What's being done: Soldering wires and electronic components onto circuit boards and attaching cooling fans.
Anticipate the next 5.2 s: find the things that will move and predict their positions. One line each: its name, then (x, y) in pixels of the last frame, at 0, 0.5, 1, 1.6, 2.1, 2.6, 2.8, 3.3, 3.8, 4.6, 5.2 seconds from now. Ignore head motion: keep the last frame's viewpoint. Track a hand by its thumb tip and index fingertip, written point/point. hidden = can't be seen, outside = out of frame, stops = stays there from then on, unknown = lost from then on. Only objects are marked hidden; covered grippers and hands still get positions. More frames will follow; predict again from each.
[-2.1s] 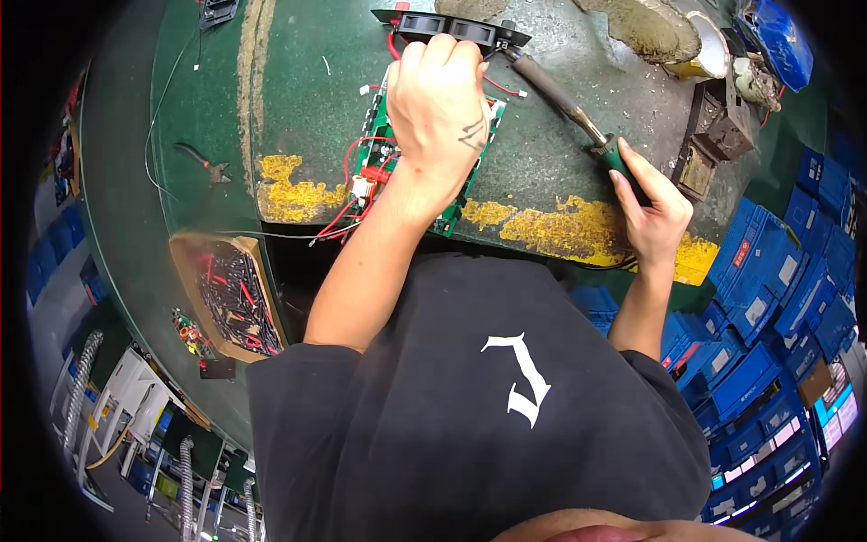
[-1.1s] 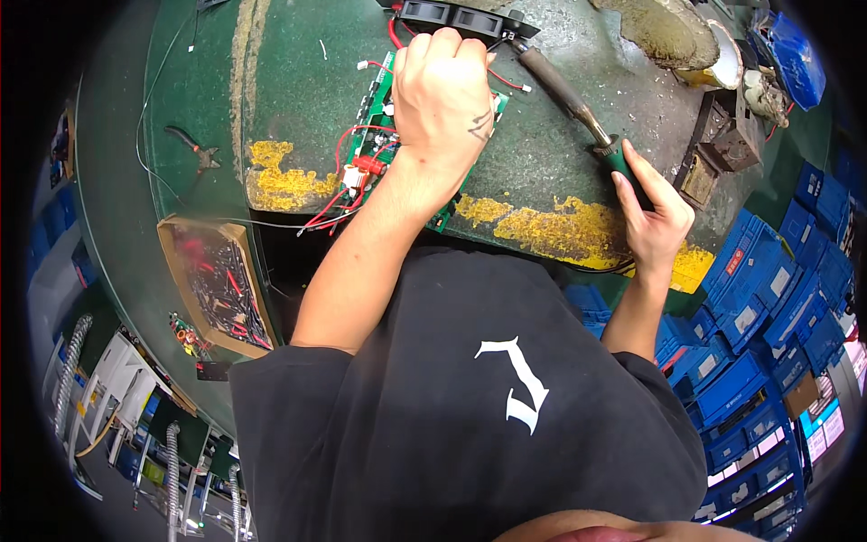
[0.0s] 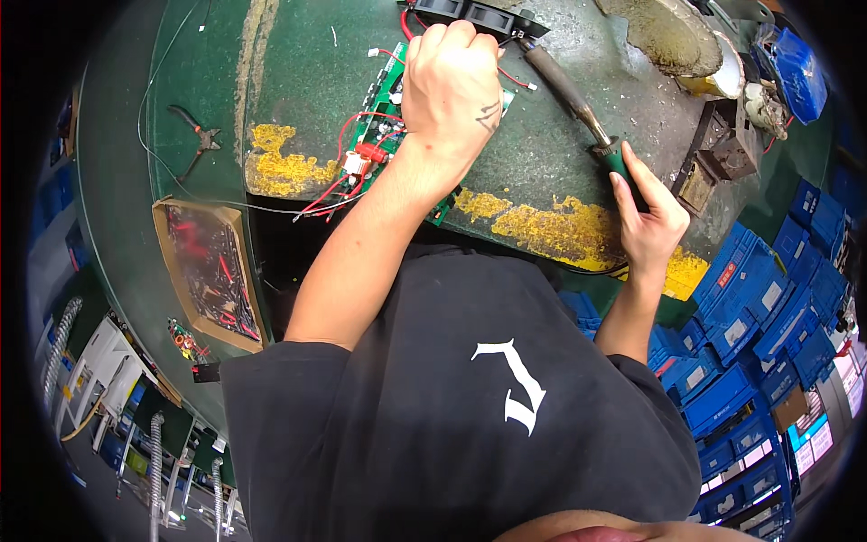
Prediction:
soldering iron with green handle: (587, 115) (587, 118) (587, 118) (587, 119) (592, 122) (609, 130) (610, 135) (621, 131) (627, 127) (639, 99) (662, 133)
green circuit board with wired fan panel: (413, 142) (416, 141) (416, 142) (419, 141) (419, 143) (422, 138) (419, 140) (412, 123) (412, 124) (440, 95) (424, 135)
left hand: (498, 57)/(491, 56) (497, 57)/(489, 57) (502, 54)/(493, 51) (498, 58)/(493, 56) (495, 58)/(493, 57) (500, 55)/(495, 55) (502, 57)/(496, 57) (498, 58)/(493, 56) (494, 53)/(491, 53) (521, 47)/(515, 43) (151, 308)/(154, 307)
right hand: (616, 176)/(627, 147) (619, 176)/(629, 150) (615, 178)/(627, 149) (613, 177)/(624, 147) (619, 181)/(630, 152) (625, 192)/(639, 164) (625, 197)/(640, 171) (633, 193)/(651, 165) (638, 194)/(655, 169) (658, 177)/(667, 154) (665, 203)/(678, 181)

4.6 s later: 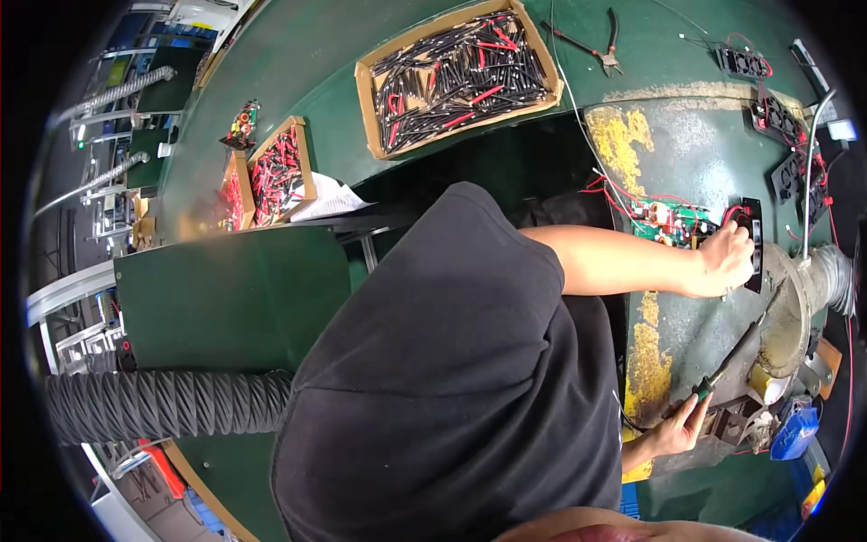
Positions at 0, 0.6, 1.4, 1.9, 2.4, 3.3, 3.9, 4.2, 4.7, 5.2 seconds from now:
soldering iron with green handle: (732, 355) (724, 379) (712, 437) (704, 433) (728, 393) (702, 362) (702, 367) (699, 367) (704, 367) (710, 363)
green circuit board with wired fan panel: (673, 233) (681, 248) (681, 248) (681, 248) (681, 248) (681, 248) (686, 253) (710, 256) (754, 253) (741, 256)
green circuit board with wired fan panel: (245, 123) (245, 123) (237, 145) (194, 61) (397, 49) (420, 72) stops
left hand: (726, 272)/(726, 267) (381, 6)/(377, 9) (235, 133)/(233, 139) (179, 78)/(181, 72) (350, 81)/(359, 69) (700, 227)/(719, 224) (730, 226)/(736, 223) (753, 208)/(755, 201) (785, 162)/(788, 172) (776, 137)/(783, 163)
right hand: (697, 397)/(711, 392) (690, 412)/(703, 409) (672, 465)/(680, 456) (680, 449)/(690, 439) (690, 416)/(702, 405) (669, 395)/(684, 383) (667, 397)/(681, 386) (666, 396)/(679, 386) (667, 396)/(681, 386) (672, 393)/(686, 383)

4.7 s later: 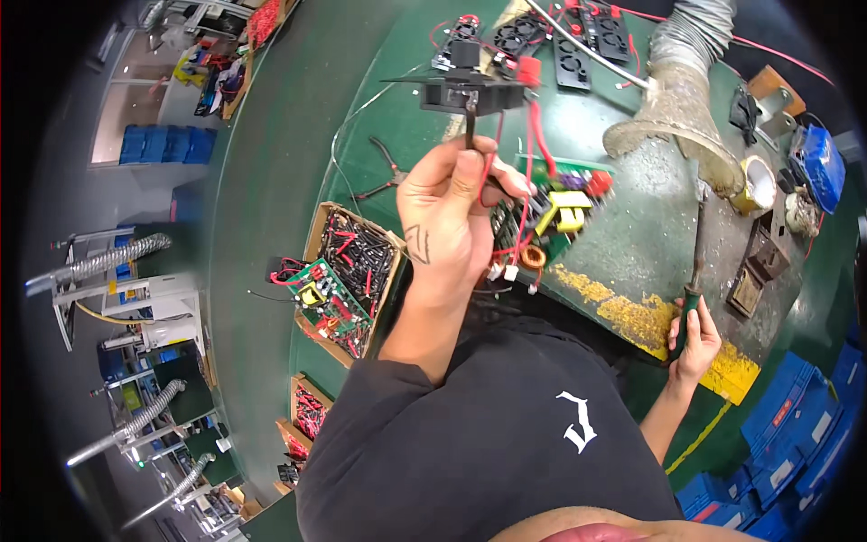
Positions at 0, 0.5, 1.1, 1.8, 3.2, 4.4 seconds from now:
soldering iron with green handle: (698, 257) (696, 251) (689, 248) (610, 229) (607, 225) (620, 233)
green circuit board with wired fan panel: (549, 217) (531, 244) (436, 190) (435, 205) (450, 228) (445, 240)
left hand: (464, 156)/(487, 143) (433, 165)/(471, 151) (429, 162)/(418, 152) (451, 181)/(436, 165) (457, 187)/(447, 167) (450, 178)/(443, 164)
right hand: (692, 313)/(698, 292) (691, 309)/(697, 287) (685, 303)/(692, 280) (629, 297)/(640, 261) (628, 292)/(640, 256) (632, 297)/(646, 261)

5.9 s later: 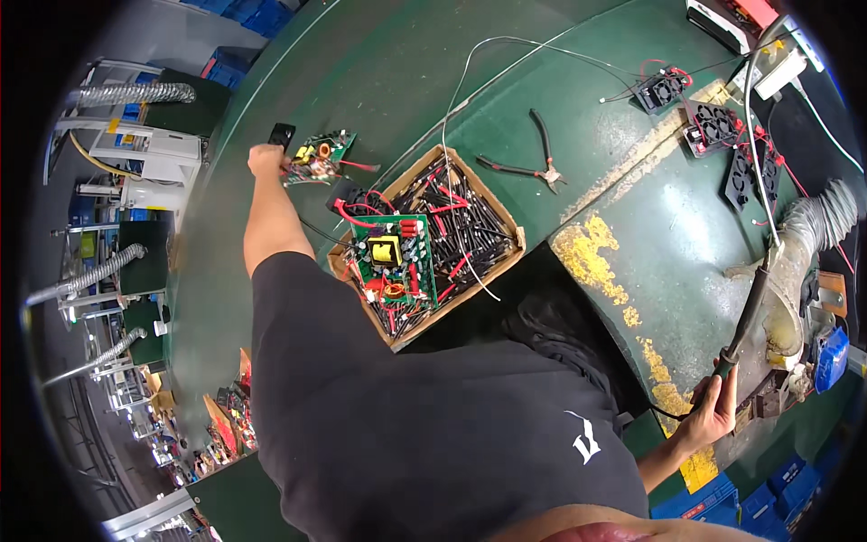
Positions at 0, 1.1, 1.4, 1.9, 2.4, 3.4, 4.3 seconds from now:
soldering iron with green handle: (744, 325) (727, 322) (725, 340) (739, 373) (747, 430) (744, 413) (738, 408)
green circuit board with wired fan panel: (320, 157) (311, 283) stops
green circuit board with wired fan panel: (394, 259) (379, 244) (348, 254) (578, 377) (721, 395) (674, 340) (662, 328)
left hand: (281, 148)/(280, 153) (410, 245)/(338, 228) (340, 236)/(332, 227) (551, 463)/(549, 284) (691, 429)/(740, 350) (677, 330)/(680, 287) (616, 370)/(668, 358)
right hand: (718, 378)/(736, 360) (706, 375)/(722, 353) (706, 388)/(722, 367) (712, 414)/(730, 397) (714, 456)/(729, 446) (713, 445)/(729, 433) (705, 440)/(724, 431)

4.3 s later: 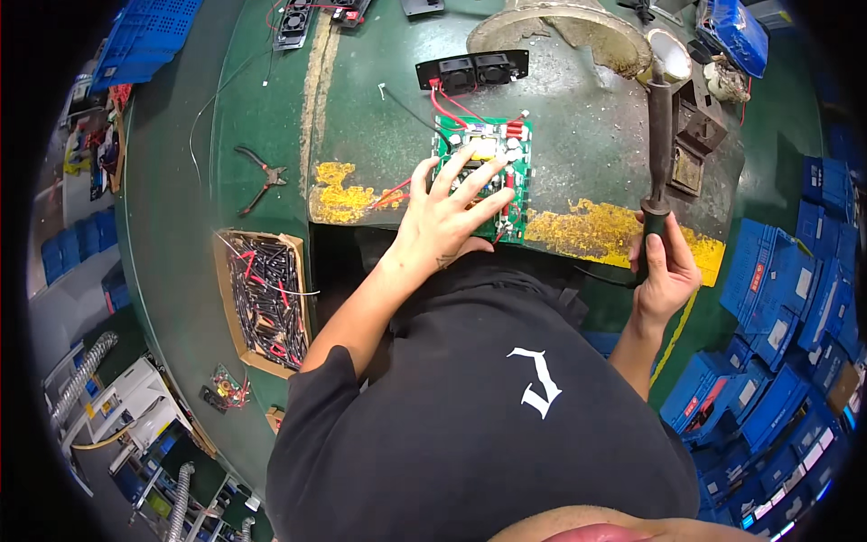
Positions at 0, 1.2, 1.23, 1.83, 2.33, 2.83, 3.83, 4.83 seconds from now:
soldering iron with green handle: (658, 169) (563, 89) (567, 93) (604, 149) (580, 151) (610, 153) (586, 145) (583, 141)
long silver solder wire: (194, 149) (194, 182) (192, 173) (266, 154) (314, 141) (320, 149) (321, 143) (334, 132)
left hand: (480, 251)/(509, 196) (301, 299)/(293, 284) (314, 308)/(306, 293) (432, 128)/(450, 100) (470, 115)/(484, 97) (471, 119)/(479, 105) (480, 114)/(491, 101) (493, 82)/(489, 78)
right hand: (650, 236)/(667, 206) (592, 166)/(603, 131) (594, 166)/(604, 132) (642, 202)/(638, 175) (622, 192)/(621, 161) (654, 190)/(633, 183) (626, 185)/(613, 174) (623, 177)/(609, 168)

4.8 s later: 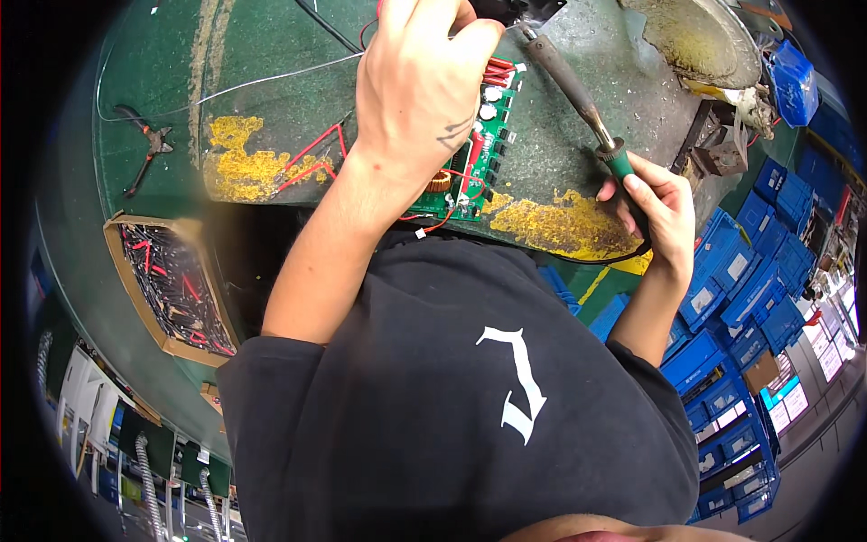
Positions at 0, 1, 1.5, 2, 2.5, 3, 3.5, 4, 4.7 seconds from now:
soldering iron with green handle: (587, 111) (587, 114) (600, 125) (675, 226) (667, 237) (678, 243) (670, 253) (673, 239) (671, 241)
long silver solder wire: (217, 95) (223, 97) (164, 166) hidden hidden hidden hidden hidden hidden
left hand: (530, 26)/(529, 21) (510, 43)/(517, 30) (365, 118)/(370, 84) (230, 119)/(223, 104) (258, 34)/(244, 21) (229, 65)/(226, 49) (220, 72)/(224, 57) (221, 80)/(219, 67) (215, 89)/(216, 73)
right hand: (627, 175)/(608, 152) (623, 184)/(613, 153) (630, 195)/(622, 164) (660, 281)/(663, 254) (652, 287)/(661, 267) (674, 293)/(681, 274) (662, 310)/(669, 291) (665, 288)/(663, 291) (667, 292)/(663, 297)

